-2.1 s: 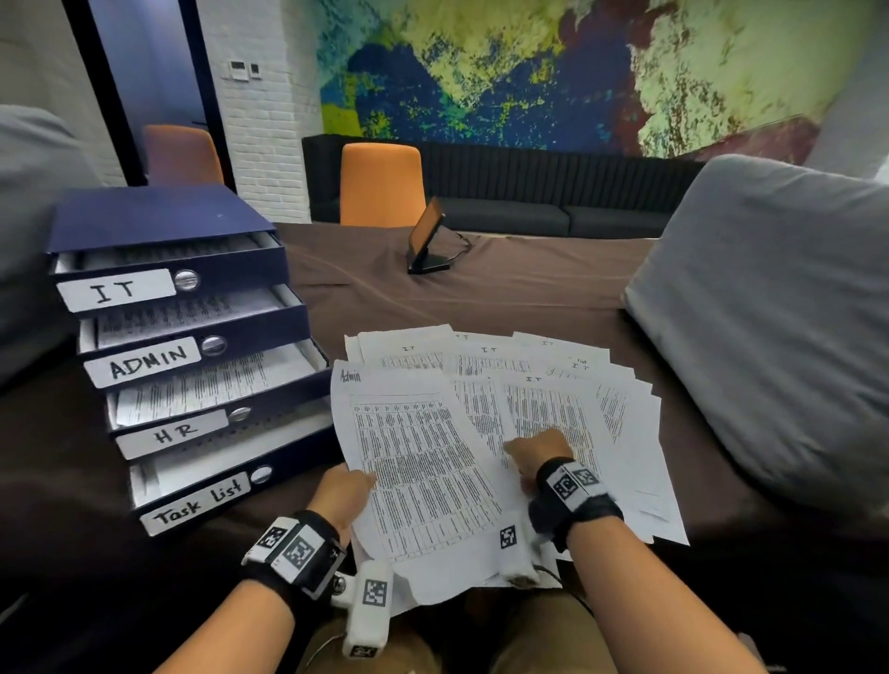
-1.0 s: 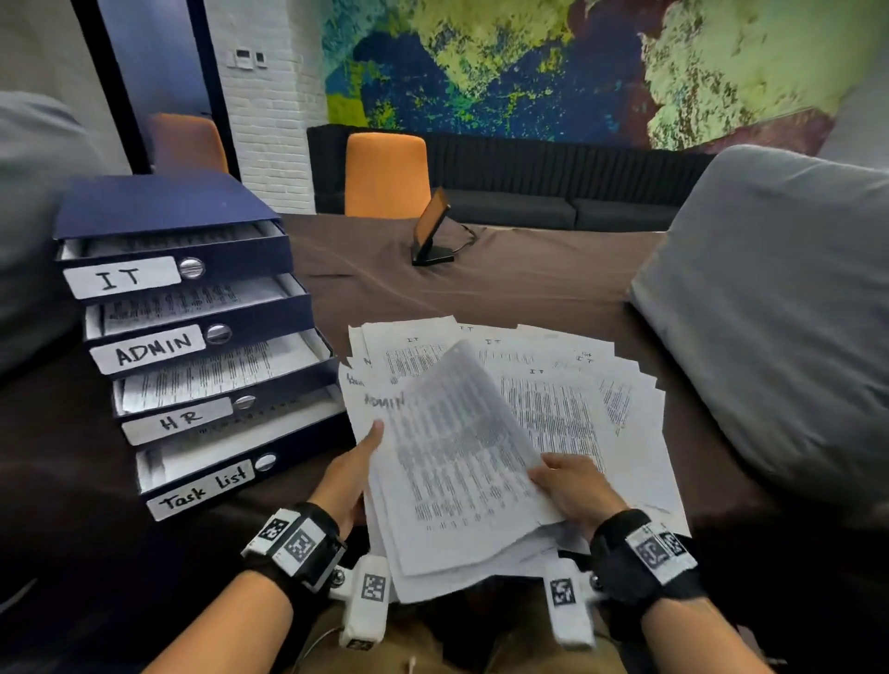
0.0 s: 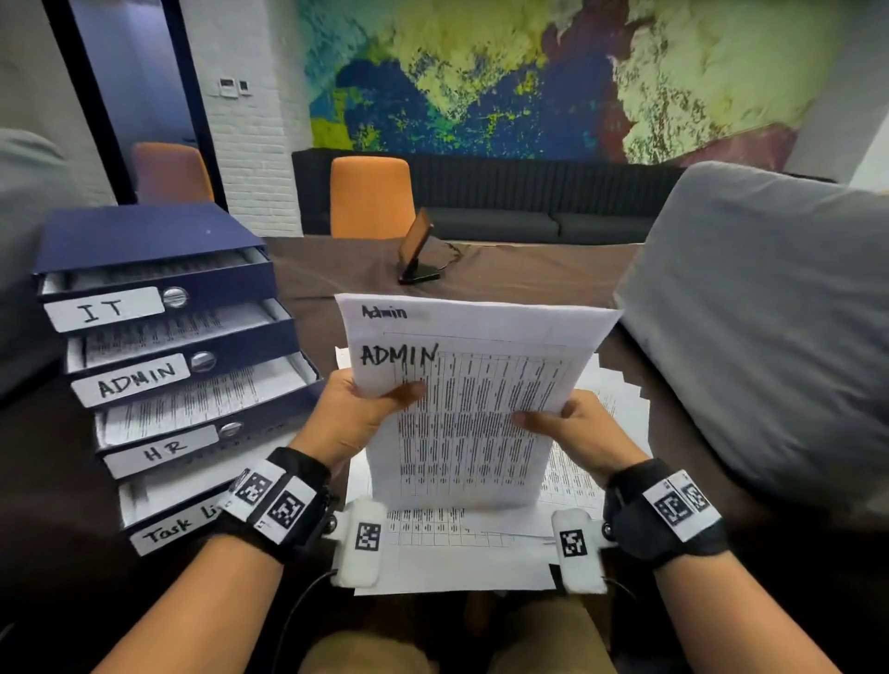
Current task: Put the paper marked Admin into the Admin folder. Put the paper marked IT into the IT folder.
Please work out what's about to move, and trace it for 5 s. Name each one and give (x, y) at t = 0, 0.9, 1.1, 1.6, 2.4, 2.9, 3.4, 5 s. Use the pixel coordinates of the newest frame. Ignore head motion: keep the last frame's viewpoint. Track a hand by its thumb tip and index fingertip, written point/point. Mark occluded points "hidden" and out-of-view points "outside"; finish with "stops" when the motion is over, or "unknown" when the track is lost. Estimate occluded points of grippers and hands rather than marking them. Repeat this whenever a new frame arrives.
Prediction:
white printed paper marked Admin: (465, 322) (243, 347) (215, 337) (261, 336) (172, 334) hidden hidden hidden
printed sheet marked ADMIN in capitals: (463, 422) (384, 380) (354, 360) (285, 323) (180, 333) stops
left hand: (418, 391)/(415, 370) (292, 365)/(307, 360) (139, 342)/(239, 314) (89, 326)/(210, 308) (170, 323)/(174, 319) (389, 423)/(400, 426) (402, 462)/(407, 463) (406, 467)/(410, 466)
right hand: (513, 417)/(507, 397) (452, 405)/(445, 393) (438, 373)/(426, 368) (373, 335)/(353, 317) (329, 363)/(328, 381) (489, 447)/(489, 453) (546, 478)/(603, 460) (572, 462)/(580, 460)

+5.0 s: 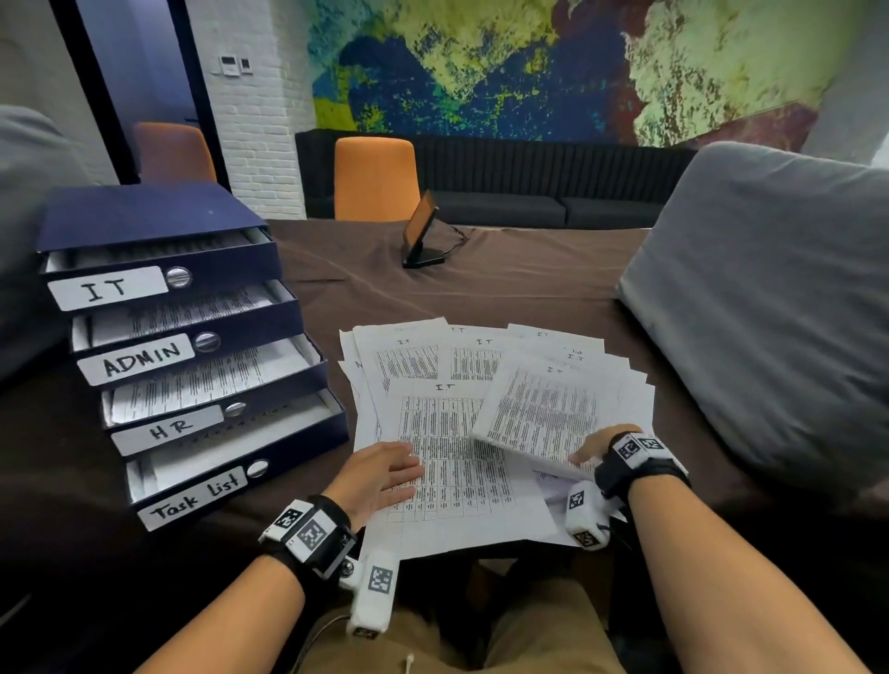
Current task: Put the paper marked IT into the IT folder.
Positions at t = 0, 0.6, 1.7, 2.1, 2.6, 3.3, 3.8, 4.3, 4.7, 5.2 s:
printed sheet marked IT: (546, 414) (475, 448) (410, 443) (368, 457) hidden hidden hidden hidden hidden hidden
printed sheet marked IT: hidden (585, 405) (587, 383) (455, 455) (425, 453) (430, 459) (426, 461) hidden hidden hidden
printed sheet marked IT: hidden hidden hidden (566, 404) (566, 404) (558, 402) (544, 410) (430, 463) stops
printed sheet marked IT: (476, 360) (476, 360) (476, 360) (476, 360) (476, 360) (476, 360) (476, 360) (476, 360) (488, 378) (572, 372)
left hand: (409, 449)/(413, 448) (391, 413)/(416, 445) (356, 470)/(367, 464) (369, 441)/(381, 454) (367, 467)/(374, 466) (368, 471)/(380, 465) (364, 464)/(378, 464) (379, 474)/(385, 464) (377, 474)/(384, 460) (365, 450)/(380, 454)
right hand: (575, 446)/(583, 444) (516, 440)/(521, 460) (643, 414)/(635, 418) (522, 460)/(513, 470) (575, 426)/(644, 434) (598, 445)/(607, 444) (592, 454)/(575, 451) (534, 413)/(538, 431) (525, 431)/(539, 419) (641, 411)/(646, 418)

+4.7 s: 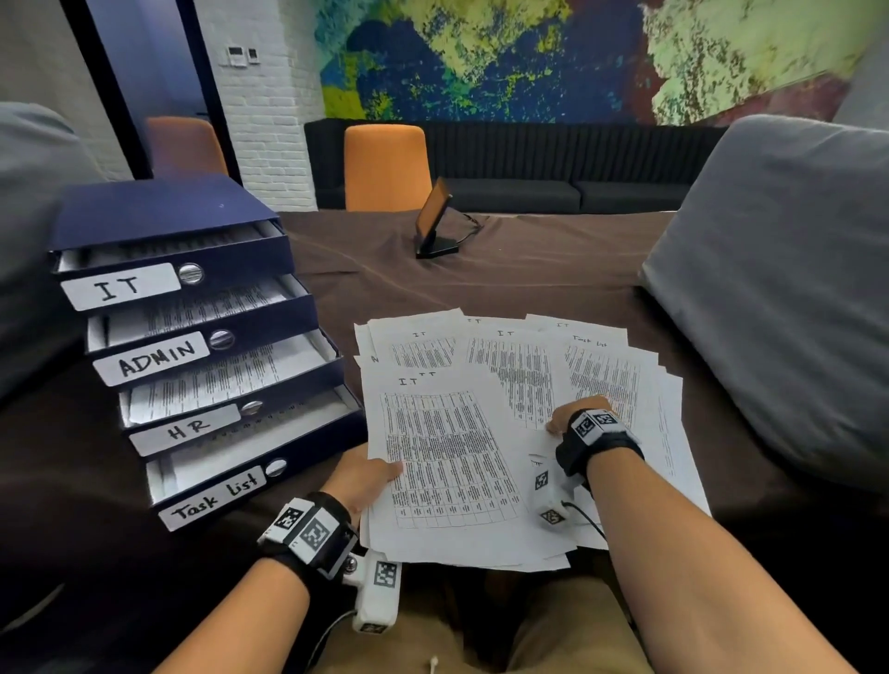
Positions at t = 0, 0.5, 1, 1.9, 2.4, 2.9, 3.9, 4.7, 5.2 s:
printed sheet marked IT: (514, 375) (600, 368) (439, 467) (425, 452) (442, 457) hidden hidden hidden hidden
printed sheet marked I.T: (420, 345) (420, 345) (420, 345) (532, 350) (609, 398) (451, 442) (490, 257) (487, 346) (467, 338)
left hand: (397, 472)/(404, 457) (384, 447)/(399, 451) (406, 442)/(404, 444) (395, 468)/(407, 454) (390, 465)/(405, 457) (383, 395)/(398, 420) (439, 308)/(434, 301) (450, 302)/(446, 280) (412, 265)/(419, 264)
right hand: (548, 426)/(562, 414) (671, 404)/(676, 412) (536, 473)/(534, 486) (584, 373)/(589, 401) (691, 463)/(678, 445) (532, 472)/(528, 485) (546, 321)/(544, 311) (533, 322)/(534, 302) (532, 343)/(531, 339)

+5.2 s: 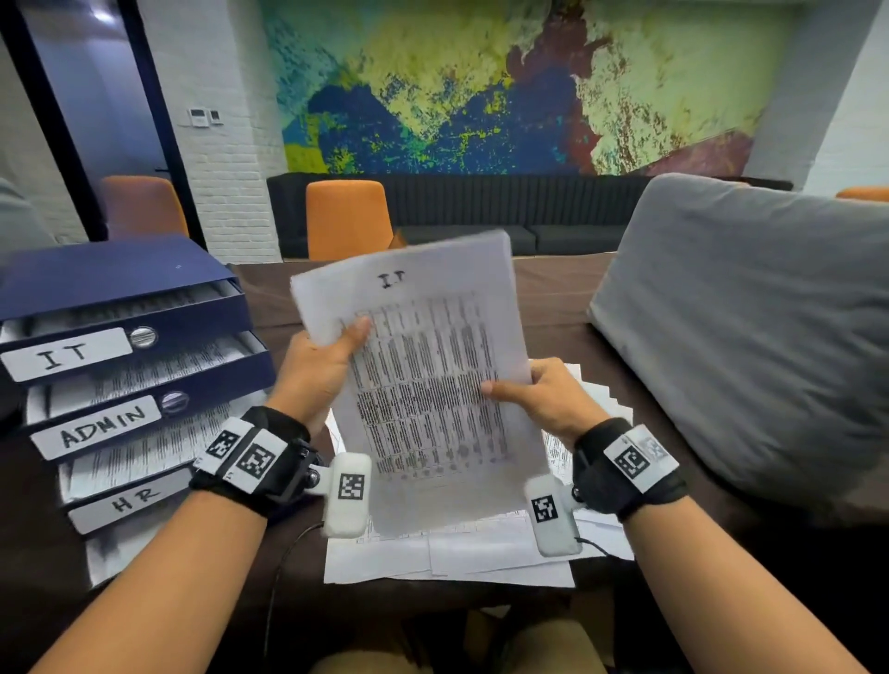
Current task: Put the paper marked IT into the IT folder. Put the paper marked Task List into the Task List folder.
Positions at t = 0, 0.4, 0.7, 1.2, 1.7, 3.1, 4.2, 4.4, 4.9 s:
printed sheet marked I.T: (421, 386) (395, 405) (342, 374) (251, 315) (149, 320) (125, 311) stops
white printed sheet marked Task List: (540, 421) (540, 421) (540, 421) (540, 421) (540, 421) (540, 421) (540, 421) (530, 420) (399, 478)
left hand: (364, 321)/(372, 319) (310, 372)/(327, 371) (248, 367)/(263, 360) outside/(137, 268) outside/(130, 282) (142, 304)/(159, 316) (423, 493)/(422, 477) (414, 491)/(416, 481) (384, 526)/(386, 508)
right hand: (482, 388)/(482, 384) (475, 461)/(462, 460) (421, 416)/(414, 405) (351, 326)/(326, 311) (195, 271)/(195, 298) (278, 338)/(275, 350) (511, 491)/(512, 462) (528, 472)/(523, 482) (418, 490)/(431, 489)

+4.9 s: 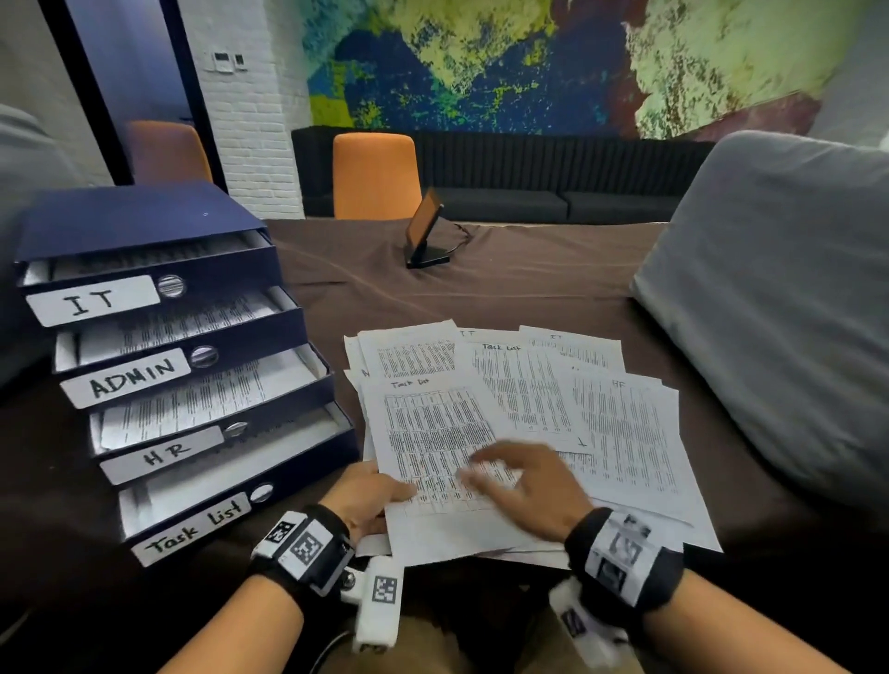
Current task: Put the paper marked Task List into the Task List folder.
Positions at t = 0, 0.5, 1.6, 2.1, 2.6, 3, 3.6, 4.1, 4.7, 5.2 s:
white printed sheet marked Task List: (438, 452) (441, 453) (418, 465) (397, 444) (407, 451) (402, 459) (508, 266) (533, 219) (526, 372) (413, 373)
numbered paper marked Task List in bold: (525, 389) (517, 390) (522, 419) (468, 458) (521, 449) (513, 461) (502, 436) (510, 376) (511, 390) (435, 385)
left hand: (417, 497)/(418, 478) (407, 493)/(402, 479) (402, 472)/(398, 469) (405, 475)/(405, 462) (369, 439)/(393, 456) (389, 438)/(396, 453) (432, 445)/(428, 419) (452, 346)/(445, 322) (462, 343)/(459, 334) (371, 355)/(371, 360)
right hand: (460, 467)/(469, 465) (557, 434)/(573, 426) (581, 470)/(573, 456) (532, 458)/(556, 452) (574, 469)/(574, 480) (567, 490)/(555, 483) (537, 438)/(528, 420) (558, 343)/(557, 326) (547, 358)/(543, 345) (505, 438)/(496, 426)

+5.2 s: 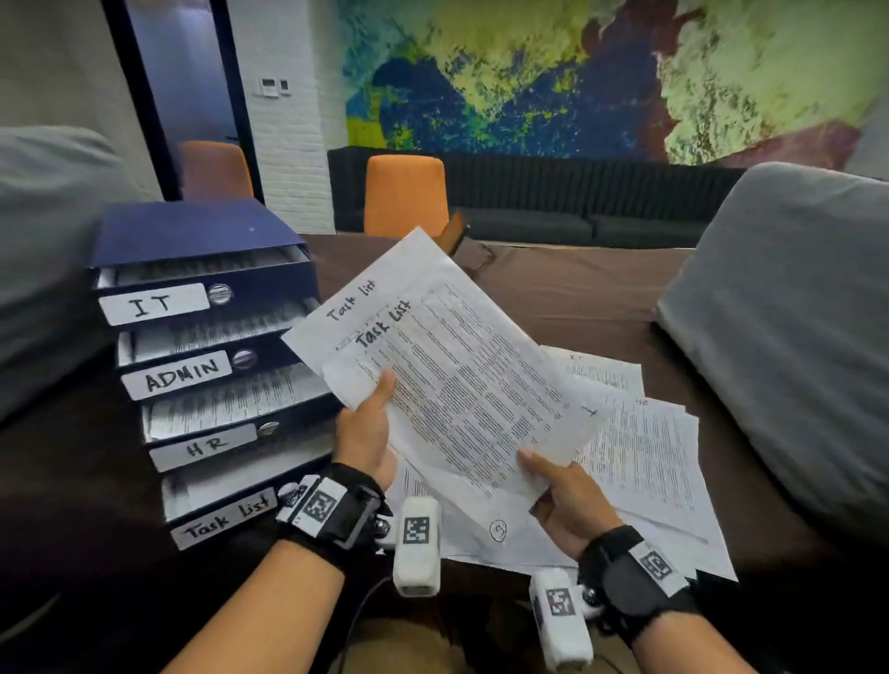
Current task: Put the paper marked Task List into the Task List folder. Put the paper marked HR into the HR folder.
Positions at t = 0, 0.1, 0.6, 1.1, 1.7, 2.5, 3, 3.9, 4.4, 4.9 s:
white printed sheet marked Task List: (438, 382) (423, 391) (471, 493) (378, 464) (310, 459) (277, 451) (248, 467) hidden hidden hidden
numbered paper marked Task List in bold: (456, 396) (444, 405) (493, 489) (401, 454) (331, 457) (290, 443) (274, 456) (258, 462) stops
left hand: (397, 366)/(396, 371) (365, 375)/(383, 368) (281, 457)/(375, 445) (225, 478)/(298, 452) (340, 500)/(366, 491) (262, 470)/(270, 465) (281, 447)/(281, 454) (424, 478)/(432, 480) (417, 476)/(424, 481) (401, 450)/(409, 468)
right hand: (520, 452)/(512, 440) (508, 455)/(501, 438) (579, 494)/(569, 477) (491, 449)/(478, 440) (426, 437)/(421, 439) (366, 432)/(369, 444) (356, 432)/(356, 425) (540, 467)/(549, 461) (480, 433)/(515, 410) (538, 411)/(541, 405)

